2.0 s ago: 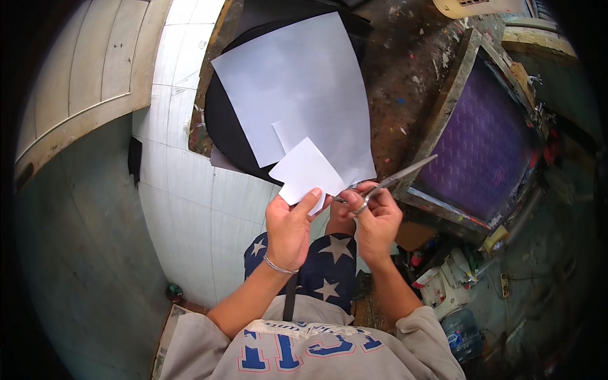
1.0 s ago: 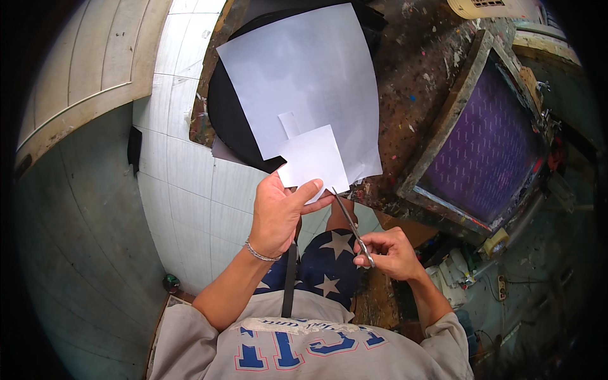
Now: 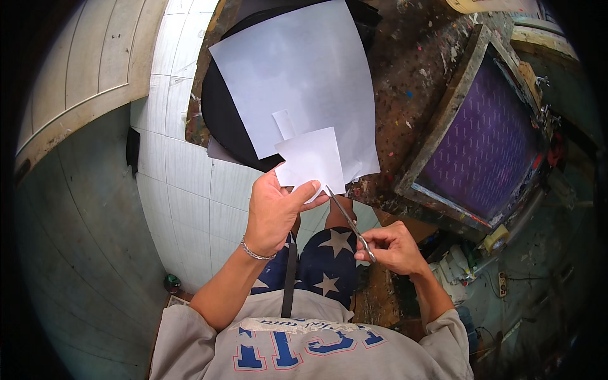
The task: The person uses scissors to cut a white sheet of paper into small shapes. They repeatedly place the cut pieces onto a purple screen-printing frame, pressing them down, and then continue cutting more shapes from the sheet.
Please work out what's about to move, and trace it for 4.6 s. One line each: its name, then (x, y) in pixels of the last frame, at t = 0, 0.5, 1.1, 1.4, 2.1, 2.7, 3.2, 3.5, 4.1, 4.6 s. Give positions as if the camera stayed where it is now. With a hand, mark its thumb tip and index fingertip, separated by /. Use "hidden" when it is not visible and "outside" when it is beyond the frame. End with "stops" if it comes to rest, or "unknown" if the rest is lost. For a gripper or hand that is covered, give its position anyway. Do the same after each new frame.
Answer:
metal scissors: (351, 223) (337, 222) (328, 218) (326, 217) (328, 215) (328, 214) (329, 213) (329, 213) (395, 159) (401, 93)
small white paper cutout: (310, 164) (300, 159) (298, 159) (297, 159) (299, 158) (298, 159) (300, 158) (299, 158) (266, 145) (278, 143)
left hand: (317, 183)/(314, 164) (311, 174)/(311, 166) (310, 172)/(309, 165) (308, 172)/(307, 166) (311, 171)/(307, 163) (312, 173)/(307, 164) (312, 170)/(310, 161) (312, 171)/(309, 162) (283, 155)/(275, 141) (290, 156)/(285, 145)
right hand: (357, 257)/(360, 251) (329, 257)/(334, 250) (319, 251)/(324, 248) (316, 249)/(322, 246) (316, 248)/(322, 244) (317, 248)/(321, 244) (318, 246)/(323, 242) (318, 246)/(324, 243) (372, 174)/(380, 169) (397, 110)/(405, 112)

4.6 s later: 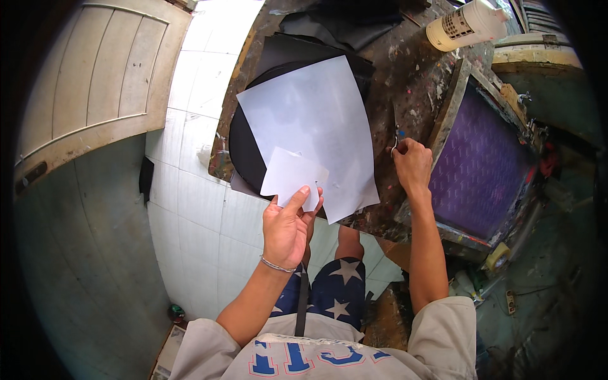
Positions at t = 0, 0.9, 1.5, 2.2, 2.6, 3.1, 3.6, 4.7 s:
small white paper cutout: (295, 179) (311, 185) (365, 210) (473, 216) (487, 196) (482, 194) stops
left hand: (305, 190)/(300, 181) (316, 197)/(314, 189) (358, 208)/(357, 197) (462, 220)/(458, 216) (481, 199)/(490, 188) (473, 199)/(484, 182) (473, 200)/(487, 181) (473, 200)/(487, 178)
right hand: (394, 148)/(401, 149) (392, 157)/(394, 155) (385, 209)/(384, 211) (476, 227)/(471, 227) (486, 205)/(482, 206) (483, 204)/(479, 206) (486, 203)/(484, 205) (486, 201)/(485, 205)

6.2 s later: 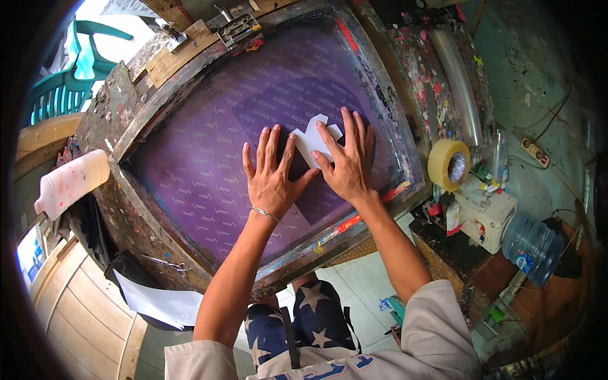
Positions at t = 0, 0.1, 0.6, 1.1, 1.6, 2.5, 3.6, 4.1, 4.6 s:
right hand: (316, 152)/(320, 123) (315, 152)/(320, 123) (315, 152)/(321, 122) (332, 148)/(337, 120) (330, 153)/(328, 141) (331, 152)/(327, 140) (327, 144)/(324, 139) (329, 148)/(325, 147) (318, 164)/(317, 159)

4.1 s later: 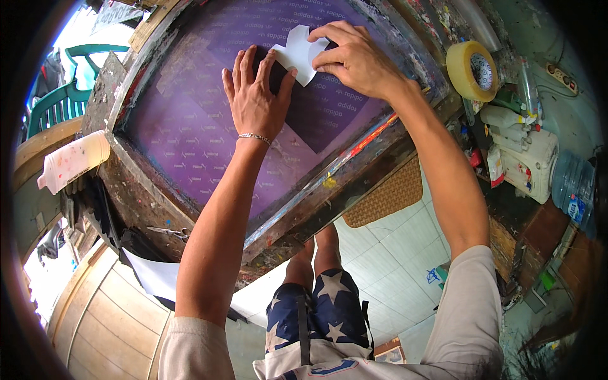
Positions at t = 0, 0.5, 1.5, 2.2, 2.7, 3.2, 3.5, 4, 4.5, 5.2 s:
metal scissors: (172, 232) (172, 232) (172, 232) (172, 232) (172, 232) (183, 213) (182, 227) (210, 318) (208, 317) (205, 315)
small white paper cutout: (300, 54) (302, 52) (296, 144) (184, 233) (173, 313) (174, 297) stops
left hand: (295, 72)/(273, 51) (298, 75)/(275, 50) (296, 158)/(308, 160) (198, 250)/(208, 249) (181, 314)/(185, 312) (182, 303)/(189, 299) stops
right hand: (323, 67)/(318, 67) (313, 84)/(310, 78) (321, 163)/(310, 160) (243, 242)/(231, 242) (205, 236)/(195, 223) (204, 212)/(207, 201) (199, 224)/(201, 215) (237, 326)/(233, 311) (235, 323)/(233, 311) (232, 321)/(231, 312)

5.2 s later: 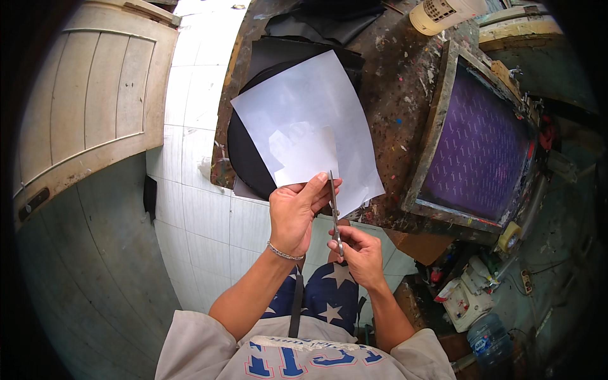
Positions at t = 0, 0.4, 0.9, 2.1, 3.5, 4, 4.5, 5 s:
metal scissors: (335, 215) (334, 214) (334, 214) (350, 217) (353, 224) (369, 159) (377, 117) (400, 126)
small white paper cutout: (304, 155) (304, 155) (305, 155) (307, 154) (320, 169) (274, 131) (336, 138) (445, 144)
left hand: (321, 176)/(328, 178) (321, 177)/(328, 178) (319, 177)/(328, 178) (314, 179)/(317, 174) (318, 195)/(317, 190) (291, 152)/(286, 142) (337, 162)/(336, 161) (439, 165)/(435, 165)
right hand: (329, 242)/(328, 232) (328, 243)/(328, 234) (328, 243)/(329, 234) (356, 251)/(358, 239) (369, 253)/(369, 245) (374, 190)/(381, 182) (365, 133)/(370, 133) (381, 157)/(382, 150)

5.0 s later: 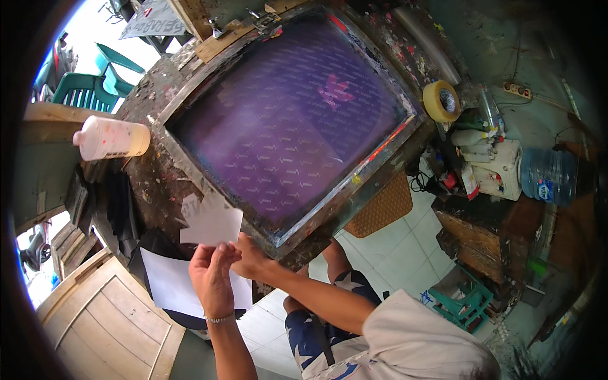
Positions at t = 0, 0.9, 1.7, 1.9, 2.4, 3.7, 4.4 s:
small white paper cutout: (210, 221) (327, 101) stops
left hand: (221, 243)/(224, 242) (314, 120)/(309, 106) (322, 123)/(310, 100) (327, 124)/(310, 100) (327, 122)/(309, 98) stops
right hand: (224, 253)/(223, 244) (346, 105)/(348, 102) (347, 108)/(350, 104) (347, 109)/(350, 105) (349, 107)/(354, 96) unknown

